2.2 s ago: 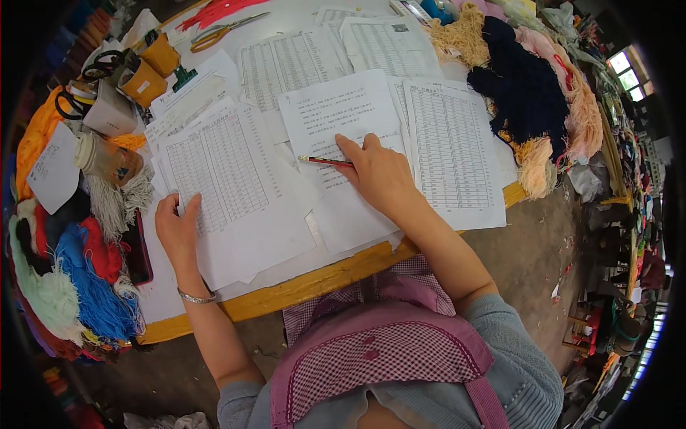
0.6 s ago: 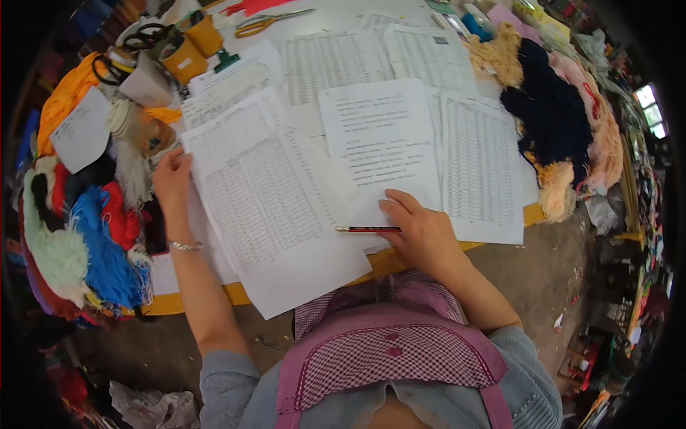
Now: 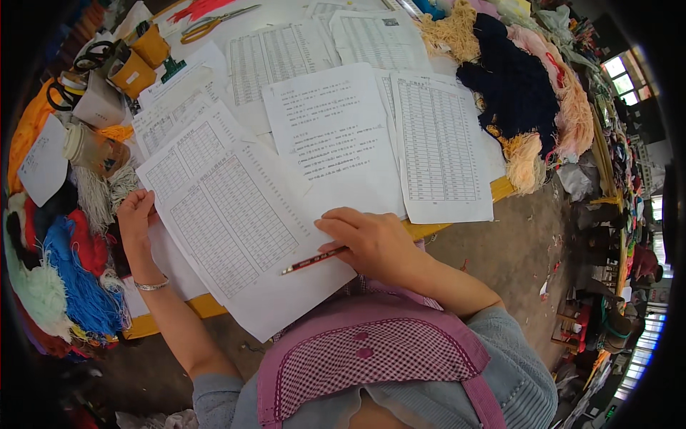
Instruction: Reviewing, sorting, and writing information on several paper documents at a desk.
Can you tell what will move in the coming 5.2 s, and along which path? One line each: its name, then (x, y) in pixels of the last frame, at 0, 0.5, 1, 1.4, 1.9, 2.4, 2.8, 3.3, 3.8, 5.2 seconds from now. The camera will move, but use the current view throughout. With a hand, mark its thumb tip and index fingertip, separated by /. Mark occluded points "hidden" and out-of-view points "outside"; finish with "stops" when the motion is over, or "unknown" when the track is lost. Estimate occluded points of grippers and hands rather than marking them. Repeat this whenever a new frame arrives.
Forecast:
red and black pencil: (316, 260) (317, 305) (305, 300) (295, 290) (295, 283) (295, 153) (281, 157) (292, 190) (297, 190) (237, 175)
white sheet with handwritten lines: (332, 148) (332, 148) (332, 148) (332, 148) (332, 148) (334, 143) (327, 158) (327, 159) (327, 157) (320, 162)
bunch of printed table sheets: (244, 234) (240, 234) (240, 235) (226, 226) (177, 229) (178, 201) (218, 198) (219, 200) (211, 196) (176, 198)
left hand: (149, 192)/(151, 193) (152, 192)/(154, 192) (153, 212)/(157, 214) (178, 226)/(176, 215) (137, 249)/(134, 241) (146, 219)/(144, 208) (168, 207)/(164, 198) (160, 208)/(157, 201) (169, 206)/(158, 198) (146, 216)/(135, 206)
right hand: (330, 250)/(326, 225) (339, 297)/(307, 268) (329, 274)/(308, 258) (319, 266)/(298, 247) (314, 295)/(296, 247) (299, 167)/(305, 154) (282, 184)/(292, 175) (307, 209)/(306, 178) (312, 213)/(307, 177) (250, 205)/(260, 179)

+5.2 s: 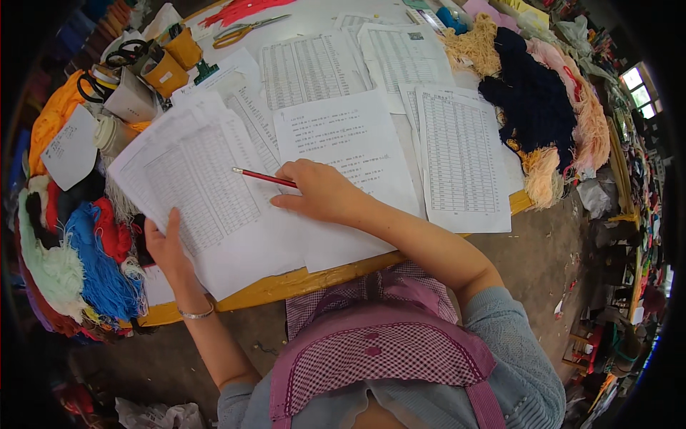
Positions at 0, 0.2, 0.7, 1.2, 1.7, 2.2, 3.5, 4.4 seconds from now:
red and black pencil: (266, 177) (249, 175) (214, 202) (372, 104) (437, 115) (344, 121) (244, 161) (211, 200)
bunch of printed table sheets: (204, 195) (179, 191) (168, 198) (309, 141) (359, 130) (273, 162) (165, 192) (134, 221)
left hand: (173, 209)/(163, 199) (140, 229)/(127, 216) (129, 239)/(112, 222) (171, 182)/(173, 176) (201, 174)/(187, 169) (201, 172)/(189, 169) (127, 245)/(109, 223) (95, 237)/(94, 221)
right hand: (276, 206)/(287, 183) (257, 196)/(263, 158) (234, 209)/(233, 183) (364, 138)/(361, 134) (415, 141)/(407, 133) (332, 153)/(323, 147) (232, 210)/(253, 142) (213, 215)/(221, 197)

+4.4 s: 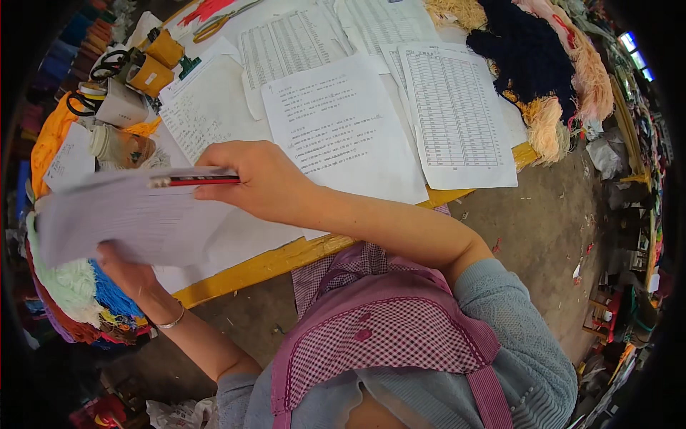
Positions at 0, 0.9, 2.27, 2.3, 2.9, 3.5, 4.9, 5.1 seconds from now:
red and black pencil: (197, 180) (210, 182) (348, 232) (349, 232) (347, 225) (498, 115) (464, 100) (372, 136)
bunch of printed table sheets: (134, 214) (150, 207) (191, 159) (192, 160) (187, 169) (186, 172) (195, 175) (194, 173)
left hand: (102, 239)/(101, 225) (140, 225)/(140, 209) (171, 183)/(172, 176) (171, 183)/(172, 176) (167, 195)/(165, 188) (166, 197)/(164, 191) (173, 198)/(171, 193) (174, 196)/(172, 192)
right hand: (199, 194)/(207, 177) (215, 197)/(216, 177) (386, 216)/(378, 196) (389, 217)/(379, 196) (383, 214)/(378, 199) (480, 139)/(513, 129) (475, 117)/(473, 107) (396, 144)/(388, 129)

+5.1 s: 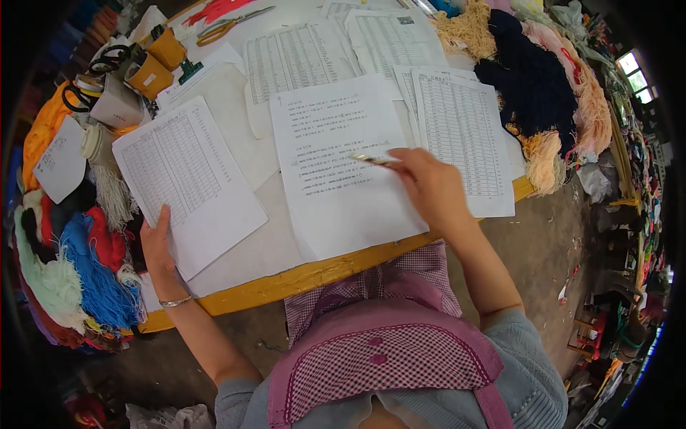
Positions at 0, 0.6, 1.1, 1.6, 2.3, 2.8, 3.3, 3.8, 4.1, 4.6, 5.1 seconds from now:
red and black pencil: (378, 162) (326, 160) (327, 161) (329, 158) (428, 145) (393, 211) (390, 213) (389, 213) (410, 175) (351, 121) (343, 130)
white sheet with handwritten lines: (345, 162) (345, 162) (345, 162) (345, 162) (345, 162) (345, 162) (344, 162) (340, 160) (314, 156) (259, 157) (234, 160)
bunch of printed table sheets: (188, 183) (188, 184) (189, 184) (188, 184) (189, 186) (194, 184) (171, 191) stops
left hand: (165, 206)/(163, 200) (164, 207)/(165, 202) (164, 208)/(165, 202) (165, 207)/(165, 202) (168, 207)/(161, 201) (155, 200)/(141, 192) (282, 149)/(265, 134) (301, 135)/(294, 127) (262, 145)/(258, 132) (214, 147)/(214, 138) (196, 156)/(198, 145)
right hand: (402, 172)/(395, 156) (332, 170)/(335, 135) (332, 170)/(335, 136) (334, 167)/(335, 133) (410, 152)/(409, 147) (373, 204)/(373, 190) (369, 204)/(372, 191) (370, 205)/(373, 193) (386, 167)/(396, 138) (319, 132)/(320, 98) (314, 130)/(318, 106)

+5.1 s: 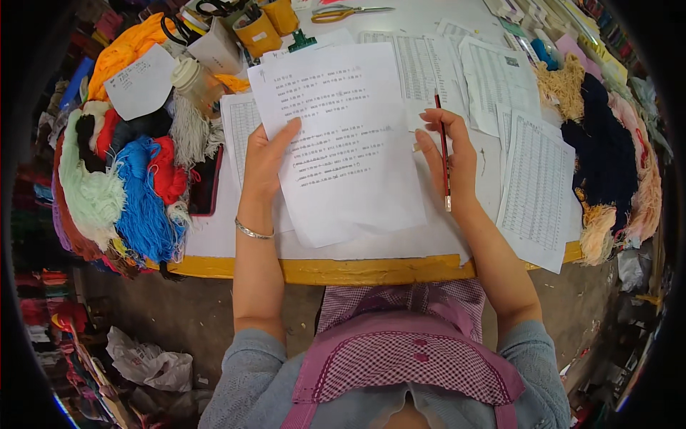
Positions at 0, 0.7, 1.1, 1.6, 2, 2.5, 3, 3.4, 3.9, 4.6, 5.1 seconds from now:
red and black pencil: (444, 148) (404, 199) (402, 195) (414, 188) (415, 175) (423, 177) (416, 180) (421, 184) (420, 180) (414, 182) (414, 181)
white sheet with handwritten lines: (338, 140) (345, 147) (346, 148) (351, 149) (344, 142) (346, 147) (341, 154) (353, 158) (350, 157) stops
left hand: (296, 124)/(300, 115) (303, 126)/(306, 116) (308, 124)/(311, 115) (322, 129)/(323, 123) (322, 126)/(325, 115) (328, 139)/(326, 120) (308, 144)/(304, 133) (318, 144)/(315, 131) stops
right hand: (418, 139)/(427, 119) (378, 187)/(376, 173) (378, 184)/(374, 175) (393, 179)/(389, 172) (391, 169)/(385, 160) (392, 170)/(389, 165) (379, 171)/(381, 165) stops

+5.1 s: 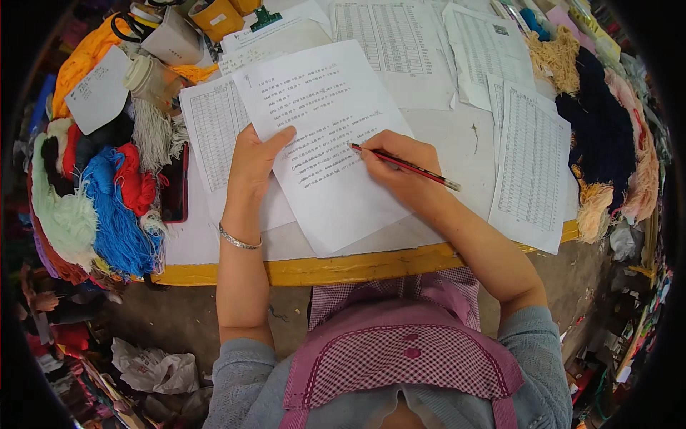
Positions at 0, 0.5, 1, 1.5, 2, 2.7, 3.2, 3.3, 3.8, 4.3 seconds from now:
red and black pencil: (405, 165) (410, 163) (413, 161) (424, 158) (434, 161) (422, 157) (424, 152) (418, 159) (277, 285) (510, 242)
white sheet with handwritten lines: (328, 142) (330, 142) (330, 141) (336, 142) (333, 140) (341, 143) (350, 135) (347, 134) (352, 131) (318, 138)
creased printed table sheet: hidden hidden hidden hidden (235, 224) (235, 224) (235, 224) (235, 224) (230, 219) (407, 183)
left hand: (293, 129)/(289, 117) (294, 130)/(290, 116) (293, 130)/(291, 115) (297, 131)/(294, 115) (293, 127)/(290, 113) (302, 127)/(301, 112) (310, 124)/(312, 109) (310, 123)/(312, 109) (314, 121)/(316, 106) (266, 100)/(279, 104)
right hand: (370, 156)/(371, 150) (372, 152)/(371, 147) (372, 150)/(373, 145) (388, 135)/(384, 121) (385, 148)/(378, 139) (382, 145)/(381, 143) (386, 140)/(383, 133) (374, 146)/(370, 138) (264, 276)/(239, 276) (481, 244)/(476, 236)

